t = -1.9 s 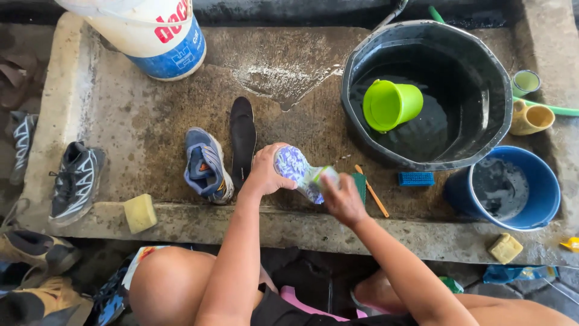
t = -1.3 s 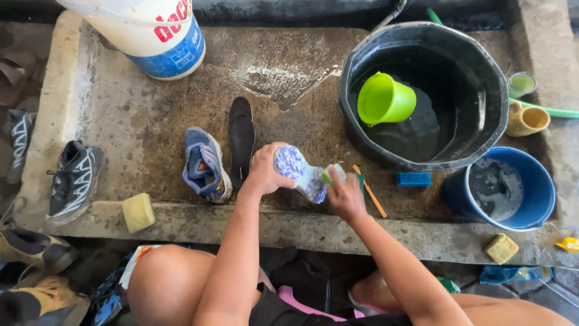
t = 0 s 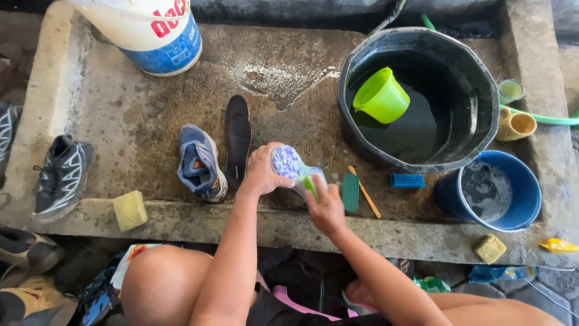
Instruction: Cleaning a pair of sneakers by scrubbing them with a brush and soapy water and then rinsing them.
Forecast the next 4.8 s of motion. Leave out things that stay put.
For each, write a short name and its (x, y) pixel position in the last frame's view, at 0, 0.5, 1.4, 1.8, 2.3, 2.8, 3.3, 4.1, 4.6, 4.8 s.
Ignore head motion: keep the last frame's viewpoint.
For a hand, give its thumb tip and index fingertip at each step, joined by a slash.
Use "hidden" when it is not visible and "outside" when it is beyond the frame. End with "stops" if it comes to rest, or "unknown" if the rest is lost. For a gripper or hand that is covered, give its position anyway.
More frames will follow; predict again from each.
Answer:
lime green scrub brush with white bristles: (309, 186) (307, 186) (304, 186) (308, 186) (314, 182) (316, 179) (326, 173) (310, 154) (312, 145) (297, 175)
left hand: (291, 187)/(282, 148) (289, 187)/(277, 149) (292, 188)/(279, 151) (296, 185)/(279, 150) (295, 192)/(289, 149) (295, 193)/(293, 150) stops
right hand: (307, 195)/(313, 176) (302, 193)/(312, 172) (299, 196)/(308, 174) (306, 194)/(315, 174) (309, 188)/(318, 166) (313, 188)/(323, 164) (323, 181)/(332, 158) (306, 159)/(317, 137) (309, 152)/(323, 129) (291, 188)/(298, 166)

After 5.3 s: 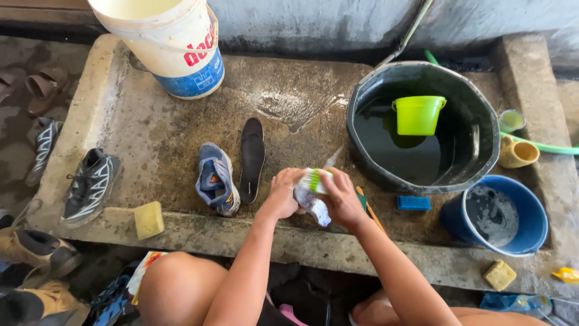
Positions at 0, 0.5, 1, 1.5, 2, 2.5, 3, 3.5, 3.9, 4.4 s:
blue sneaker with white patterned sole: (310, 199) (316, 196) (316, 198) (310, 189) (315, 193) (316, 193) (315, 193) (313, 190) (307, 187) (306, 195)
lime green scrub brush with white bristles: (316, 181) (335, 182) (330, 177) (323, 186) (334, 207) (341, 204) (343, 206) (335, 205) (321, 177) (330, 186)
left hand: (304, 217)/(305, 174) (306, 216)/(313, 174) (306, 217)/(312, 174) (309, 214)/(308, 171) (307, 212)/(306, 172) (308, 212)/(305, 172) (308, 211)/(300, 171) (308, 209)/(301, 172) (311, 211)/(303, 171) (318, 206)/(296, 165)
right hand: (315, 195)/(318, 171) (329, 196)/(332, 173) (323, 187)/(333, 161) (313, 191)/(329, 168) (327, 209)/(342, 191) (336, 203)/(345, 190) (338, 206)/(348, 194) (330, 209)/(337, 191) (316, 176)/(324, 159) (328, 186)/(334, 173)

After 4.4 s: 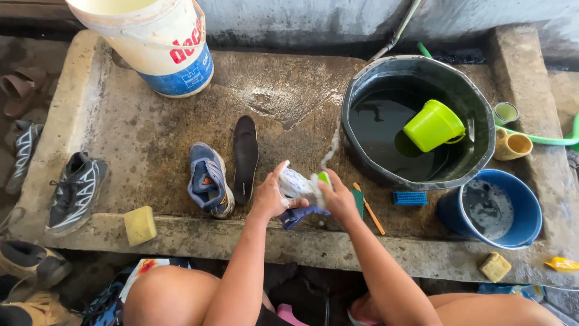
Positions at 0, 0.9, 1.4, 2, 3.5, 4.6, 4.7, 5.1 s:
blue sneaker with white patterned sole: (298, 195) (308, 197) (310, 199) (309, 195) (300, 192) (307, 196) (304, 198) (309, 196)
lime green scrub brush with white bristles: (322, 184) (340, 195) (344, 200) (341, 191) (309, 192) (334, 189) (311, 187) (334, 189)
left hand: (310, 206)/(287, 165) (285, 171)/(273, 178) (286, 174)/(273, 181) (287, 169)/(274, 179) (280, 173)/(283, 174) (282, 171)/(287, 171) (291, 174)/(290, 171) (284, 172)/(287, 172)
right hand: (320, 184)/(326, 171) (336, 192)/(346, 183) (341, 196)/(351, 190) (336, 189)/(349, 182) (303, 205)/(302, 183) (327, 201)/(328, 182) (305, 201)/(306, 180) (330, 190)/(337, 176)

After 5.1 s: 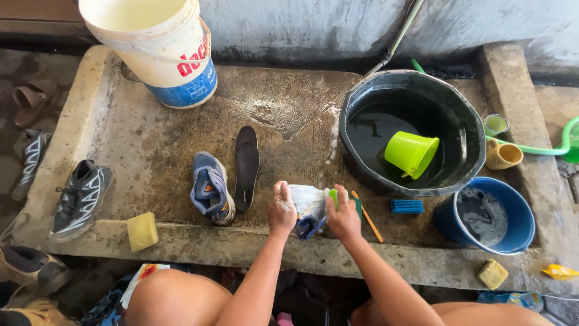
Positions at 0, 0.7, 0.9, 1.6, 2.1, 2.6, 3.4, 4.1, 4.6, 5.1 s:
blue sneaker with white patterned sole: (308, 206) (302, 201) (309, 207) (300, 198) (297, 198) (298, 198) (307, 201) (295, 211) stops
lime green scrub brush with white bristles: (332, 199) (309, 206) (339, 201) (312, 206) (305, 196) (306, 197) (323, 174) (297, 177) (315, 186) (306, 174)
left hand: (283, 182)/(286, 183) (287, 200)/(278, 188) (275, 183)/(279, 189) (271, 182)/(276, 190) (271, 182)/(276, 189) (279, 180)/(282, 187) (294, 166)/(289, 169) (295, 171)/(299, 177) (287, 168)/(291, 175) (287, 170)/(290, 175)
right hand: (328, 200)/(334, 187) (304, 209)/(311, 192) (335, 199)/(345, 190) (305, 203)/(317, 190) (301, 196)/(308, 183) (302, 201)/(308, 184) (315, 175)/(322, 162) (288, 181)/(298, 160) (307, 185)/(315, 168) (301, 174)/(310, 159)

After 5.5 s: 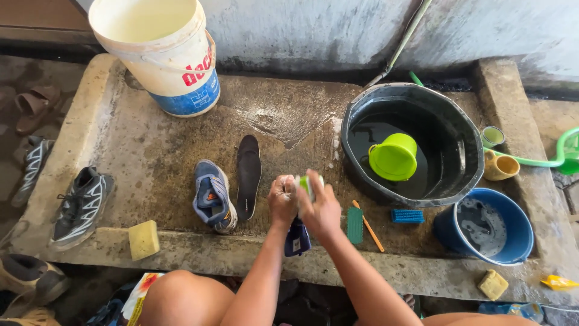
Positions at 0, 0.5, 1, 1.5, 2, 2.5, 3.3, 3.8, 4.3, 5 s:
blue sneaker with white patterned sole: (298, 222) (302, 222) (302, 218) (306, 215) (313, 203) (316, 191) (319, 196) (322, 195) (328, 202) (314, 203)
lime green scrub brush with white bristles: (306, 187) (307, 181) (309, 182) (314, 190) (331, 182) (315, 196) (338, 170) (341, 179) (337, 179) (334, 194)
left hand: (292, 178)/(293, 183) (297, 179)/(300, 184) (293, 178)/(297, 183) (294, 176)/(295, 181) (318, 218)/(307, 182) (316, 207)/(303, 181) (325, 212)/(311, 183) (327, 211)/(311, 184) (335, 219)/(323, 191) (322, 185)/(302, 185)
right hand: (295, 190)/(305, 170) (301, 183)/(312, 165) (305, 186)/(312, 166) (307, 195)/(315, 175) (319, 191)/(330, 168) (307, 206)/(318, 183) (331, 176)/(339, 160) (335, 183)/(343, 168) (334, 183)/(339, 173) (324, 193)/(335, 173)

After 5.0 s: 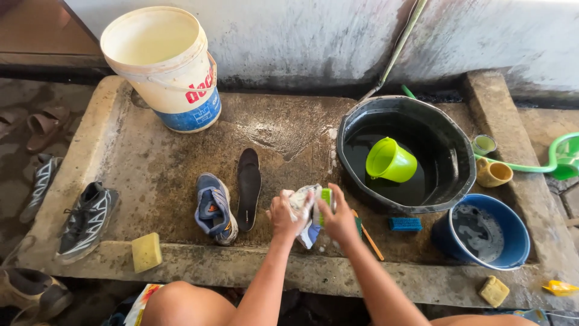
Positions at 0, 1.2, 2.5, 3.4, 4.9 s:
blue sneaker with white patterned sole: (306, 212) (300, 211) (277, 206) (282, 220) (282, 222)
lime green scrub brush with white bristles: (324, 203) (309, 236) (285, 215) (305, 230) (294, 214)
left hand: (313, 195)/(294, 195) (293, 195)/(281, 197) (272, 196)/(263, 200) (277, 205)/(257, 205) (275, 202)/(265, 205)
right hand: (314, 201)/(325, 182) (308, 234)/(316, 220) (280, 222)/(285, 202) (301, 228)/(306, 220) (288, 204)/(293, 193)

